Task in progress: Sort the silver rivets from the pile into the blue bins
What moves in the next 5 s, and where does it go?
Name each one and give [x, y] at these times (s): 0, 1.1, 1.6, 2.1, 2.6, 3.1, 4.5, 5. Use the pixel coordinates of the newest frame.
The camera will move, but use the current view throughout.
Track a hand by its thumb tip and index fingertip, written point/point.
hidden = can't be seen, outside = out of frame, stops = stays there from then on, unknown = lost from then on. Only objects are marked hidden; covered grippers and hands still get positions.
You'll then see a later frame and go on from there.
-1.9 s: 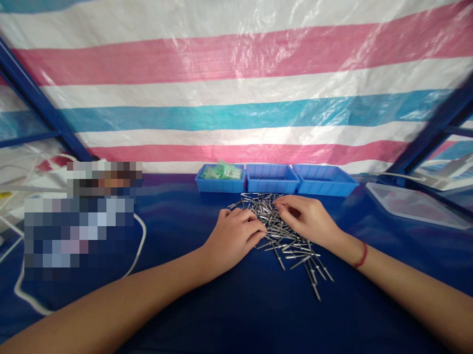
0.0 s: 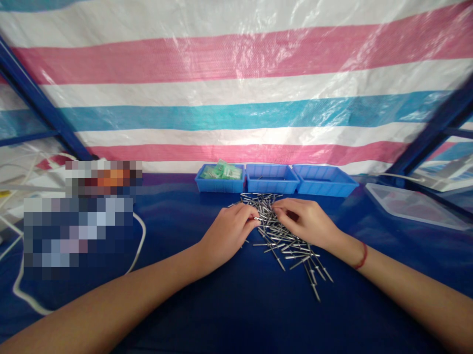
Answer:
silver rivet: [256, 218] [267, 218] [264, 216] [263, 217] [294, 177] hidden hidden hidden
left hand: [258, 221]/[256, 222] [265, 223]/[265, 221] [265, 221]/[266, 223] [260, 219]/[262, 214] [259, 223]/[267, 212] [242, 225]/[251, 230] [264, 220]/[264, 218] [265, 224]/[266, 223]
right hand: [278, 212]/[272, 215] [269, 218]/[270, 204] [270, 219]/[265, 216] [267, 220]/[260, 222] [300, 181]/[297, 181] [295, 189]/[291, 188] [270, 221]/[265, 222] [270, 222]/[263, 220]

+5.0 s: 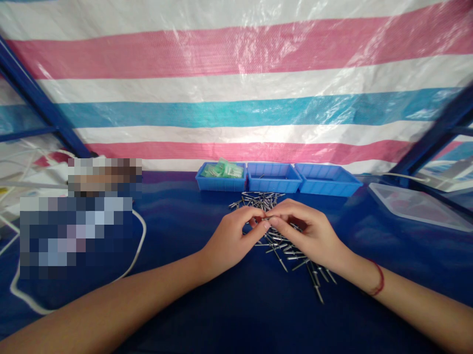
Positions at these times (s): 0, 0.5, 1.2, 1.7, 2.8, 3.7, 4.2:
silver rivet: [267, 217] [268, 214] [280, 191] [285, 166] hidden hidden hidden
left hand: [267, 224]/[269, 223] [263, 218]/[264, 218] [263, 220]/[264, 208] [267, 234]/[272, 234] [257, 220]/[254, 222] [255, 221]/[253, 225] [260, 224]/[258, 226]
right hand: [273, 222]/[266, 220] [273, 222]/[264, 216] [285, 198]/[280, 200] [284, 169]/[288, 175] [274, 219]/[272, 227] [273, 221]/[272, 230] [273, 222]/[271, 231]

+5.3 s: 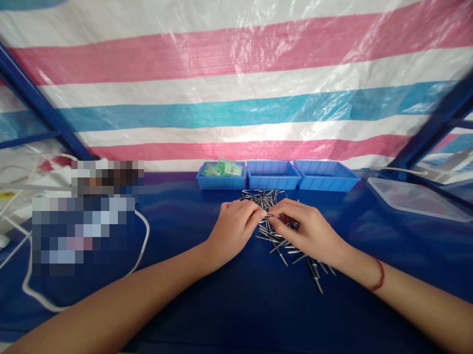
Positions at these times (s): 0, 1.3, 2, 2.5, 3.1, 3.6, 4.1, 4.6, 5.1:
silver rivet: [268, 215] [271, 213] [292, 167] hidden hidden hidden hidden hidden hidden
left hand: [263, 212]/[259, 220] [265, 214]/[266, 215] [271, 224]/[276, 217] [270, 232]/[272, 226] [265, 228]/[266, 229] [261, 226]/[258, 222] [254, 219]/[251, 224] [254, 218]/[251, 227] [264, 222]/[269, 218]
right hand: [272, 220]/[269, 224] [279, 219]/[273, 217] [297, 172]/[296, 173] [298, 176]/[295, 171] [284, 197]/[279, 195] [280, 203]/[274, 203] [278, 203]/[273, 205] [278, 205]/[273, 210] [276, 206]/[271, 210]

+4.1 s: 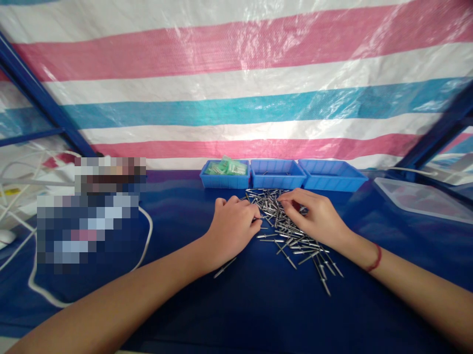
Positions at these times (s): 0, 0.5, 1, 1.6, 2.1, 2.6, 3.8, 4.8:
silver rivet: hidden hidden hidden hidden [270, 208] [272, 207] [277, 207] [283, 201]
left hand: [258, 219]/[256, 224] [259, 217]/[255, 227] [269, 221]/[274, 218] [262, 221]/[262, 226] [268, 214]/[269, 217] [267, 208]/[271, 208] [272, 209]/[277, 208] [272, 206]/[275, 207]
right hand: [284, 202]/[278, 204] [284, 204]/[279, 209] [282, 205]/[276, 209] [282, 207]/[275, 211] [283, 208]/[276, 211] [278, 214]/[274, 215] [278, 211]/[276, 216] [287, 204]/[286, 208]

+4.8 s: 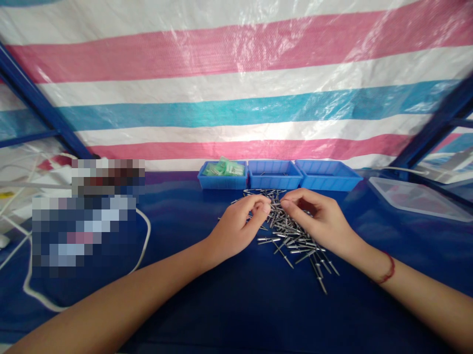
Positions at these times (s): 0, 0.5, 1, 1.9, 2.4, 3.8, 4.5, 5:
silver rivet: [279, 202] [290, 162] hidden hidden hidden hidden hidden hidden
silver rivet: hidden hidden hidden hidden [254, 212] [268, 206] [270, 206] [296, 168]
left hand: [269, 207]/[272, 207] [252, 214]/[263, 209] [241, 211]/[244, 212] [251, 214]/[252, 213] [252, 213]/[251, 218] [262, 208]/[265, 205] [263, 208]/[267, 210] [263, 210]/[267, 202]
right hand: [283, 205]/[283, 208] [293, 167]/[290, 165] [285, 186]/[283, 185] [276, 205]/[271, 204] [276, 206]/[269, 205] [272, 210]/[269, 209] [276, 211]/[272, 210] [299, 174]/[295, 168]

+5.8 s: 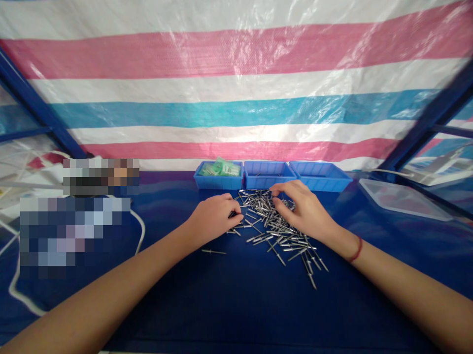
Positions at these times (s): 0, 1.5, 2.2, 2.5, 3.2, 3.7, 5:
silver rivet: hidden [262, 208] [262, 205] [262, 206] [270, 197] [287, 176] hidden
left hand: [241, 215]/[239, 218] [260, 209]/[260, 206] [257, 207]/[258, 206] [256, 207]/[259, 207] [254, 204]/[258, 201] [260, 214]/[266, 212] [248, 216]/[248, 216]
right hand: [277, 200]/[269, 194] [263, 212]/[261, 225] [266, 208]/[265, 207] [267, 212]/[265, 207] [275, 201]/[273, 199] [294, 180]/[289, 179] [272, 204]/[263, 197]

